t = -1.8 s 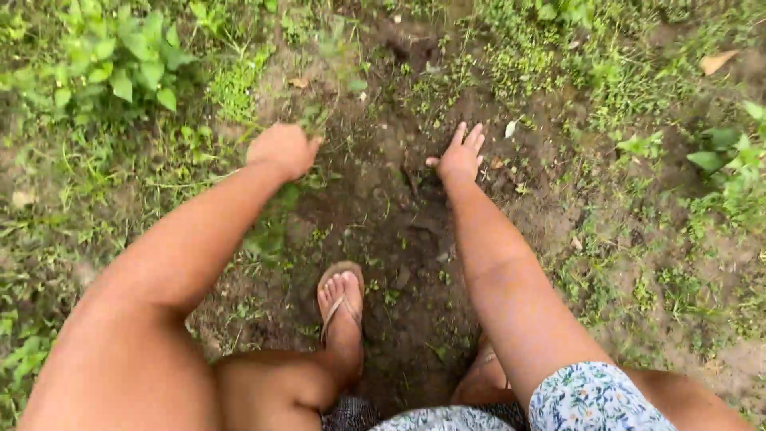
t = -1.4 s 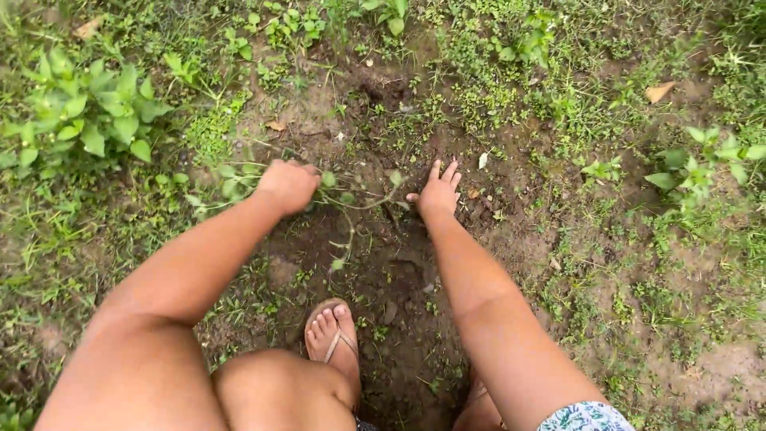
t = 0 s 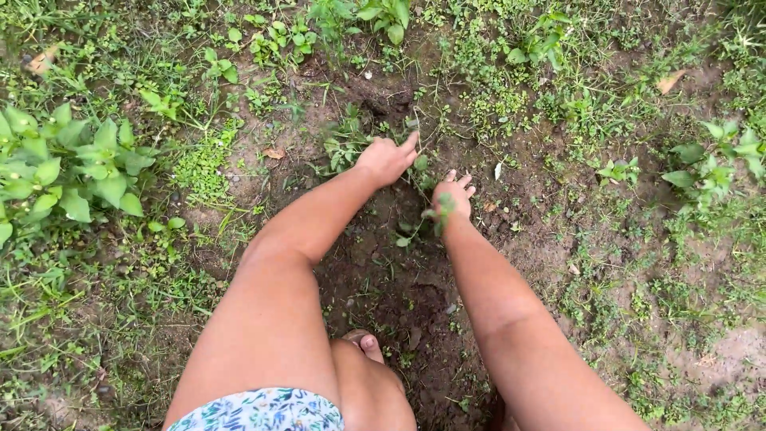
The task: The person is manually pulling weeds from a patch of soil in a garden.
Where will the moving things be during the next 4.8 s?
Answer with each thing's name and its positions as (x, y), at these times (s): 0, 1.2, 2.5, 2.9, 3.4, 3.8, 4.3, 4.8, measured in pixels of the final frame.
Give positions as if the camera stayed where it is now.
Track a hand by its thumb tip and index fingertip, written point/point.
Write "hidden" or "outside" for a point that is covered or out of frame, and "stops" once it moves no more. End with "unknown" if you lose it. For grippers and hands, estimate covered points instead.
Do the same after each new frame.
bunch of leafy weeds: (385, 165) (305, 134) (354, 122) (327, 106) (325, 103) (318, 87) (336, 76) (374, 120)
left hand: (396, 162)/(408, 149) (313, 126)/(306, 132) (363, 112)/(365, 107) (331, 89)/(333, 102) (346, 107)/(336, 113) (346, 83)/(333, 76) (347, 38)/(321, 54) (394, 113)/(380, 122)
right hand: (434, 200)/(455, 172) (430, 218)/(456, 176) (428, 217)/(458, 174) (429, 217)/(459, 174) (425, 224)/(452, 180) (427, 221)/(455, 178) (436, 214)/(458, 170) (426, 222)/(455, 177)

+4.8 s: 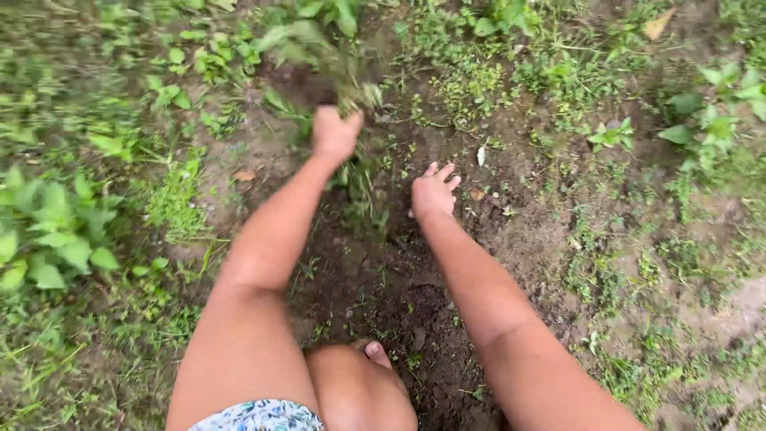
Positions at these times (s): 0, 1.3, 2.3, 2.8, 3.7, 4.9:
bunch of leafy weeds: (335, 126) (322, 55) (321, 46) (336, 148) (311, 52) (351, 88)
left hand: (354, 116)/(342, 127) (339, 60)/(337, 73) (332, 46)/(335, 56) (344, 166)/(342, 159) (319, 57)/(324, 61) (376, 99)/(367, 95)
right hand: (410, 220)/(432, 168) (433, 208)/(431, 165) (442, 201)/(430, 165) (412, 222)/(431, 173) (444, 204)/(431, 167) (427, 198)/(430, 172)

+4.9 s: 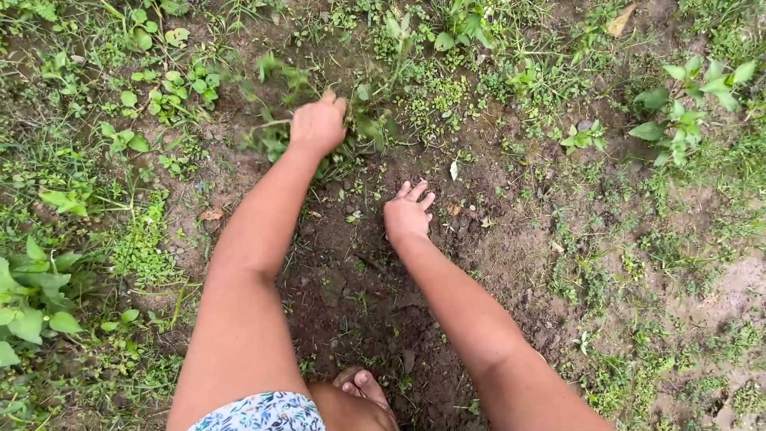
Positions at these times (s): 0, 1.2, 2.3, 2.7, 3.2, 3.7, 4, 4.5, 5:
bunch of leafy weeds: (317, 114) (260, 83) (352, 110) (305, 169) (227, 120) (296, 115) (297, 124) (333, 166) (346, 200)
left hand: (344, 123)/(335, 119) (286, 56)/(254, 53) (384, 116)/(381, 121) (315, 183)/(313, 190) (258, 133)/(242, 128) (320, 97)/(321, 75) (304, 111)/(305, 127) (390, 146)/(369, 166) (374, 197)/(361, 205)
right hand: (405, 220)/(406, 192) (422, 221)/(403, 185) (402, 230)/(412, 189) (389, 240)/(407, 196) (477, 189)/(481, 174) (458, 142)/(458, 139) (439, 119)/(403, 115) (419, 112)/(431, 111) (434, 150)/(429, 134)

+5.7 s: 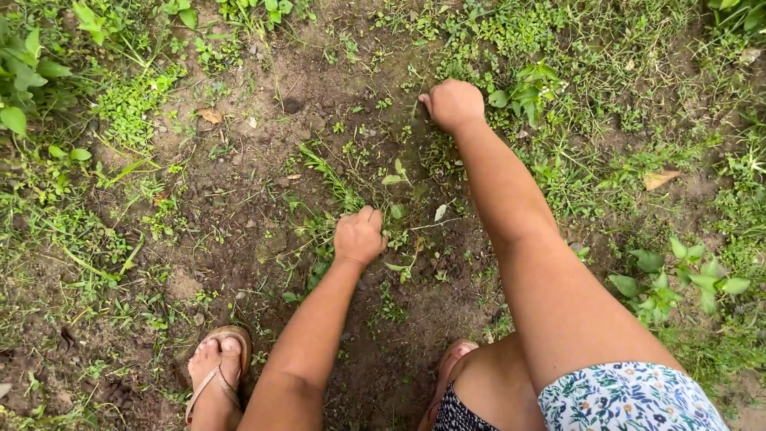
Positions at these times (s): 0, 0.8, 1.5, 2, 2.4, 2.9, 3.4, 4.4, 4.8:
left hand: (373, 229)/(378, 226) (382, 229)/(379, 226) (394, 238)/(382, 227) (378, 235)/(376, 228) (377, 238)/(371, 229) (383, 239)/(370, 227) (393, 232)/(374, 217) (387, 228)/(372, 218) (386, 230)/(370, 218)
right hand: (418, 100)/(443, 116) (360, 89)/(337, 76) (310, 85)/(315, 71) (353, 56)/(359, 76) (445, 93)/(442, 77) (453, 77)/(469, 99) (432, 118)/(426, 112) (424, 174)/(438, 175) (450, 116)/(469, 121)

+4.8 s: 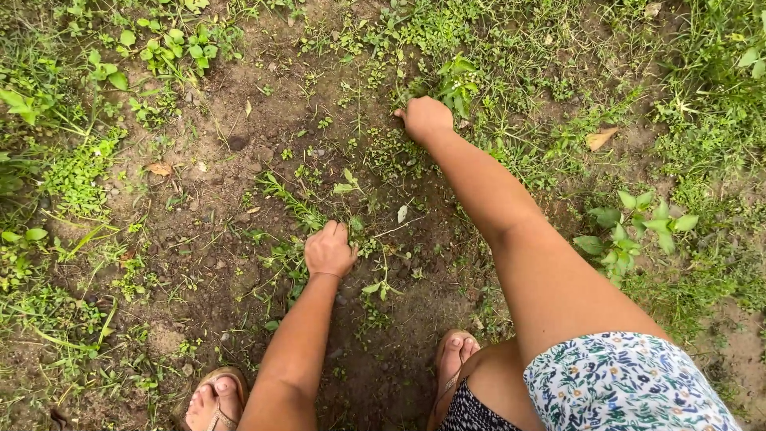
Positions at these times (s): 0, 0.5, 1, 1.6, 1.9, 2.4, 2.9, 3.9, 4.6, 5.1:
small white-flowered weed: (456, 84) (456, 84) (456, 84) (456, 84) (456, 84) (456, 84) (456, 84) (453, 76) (384, 232) hidden
right hand: (395, 120)/(415, 121) (389, 146)/(374, 144) (400, 127)/(409, 129) (393, 147)/(429, 124) (403, 154)/(408, 154) (406, 149)/(422, 145) (377, 169)/(387, 167) (445, 93)/(454, 86) (397, 234)/(403, 227) (399, 121)/(424, 115)

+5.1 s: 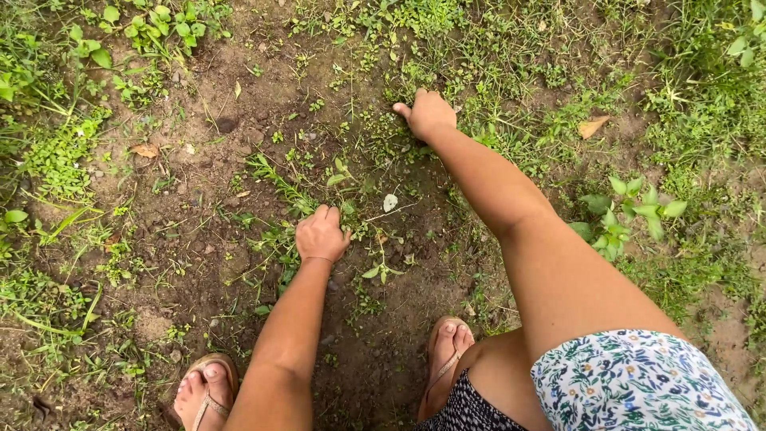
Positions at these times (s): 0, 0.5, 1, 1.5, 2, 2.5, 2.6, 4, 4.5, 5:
right hand: (395, 110)/(420, 105) (378, 119)/(396, 113) (394, 119)/(398, 122) (382, 131)/(416, 114) (392, 152)/(397, 152) (384, 174)/(396, 171) (380, 173)/(388, 170) (341, 167)/(353, 159) (366, 92)/(374, 98) (377, 81)/(372, 80)

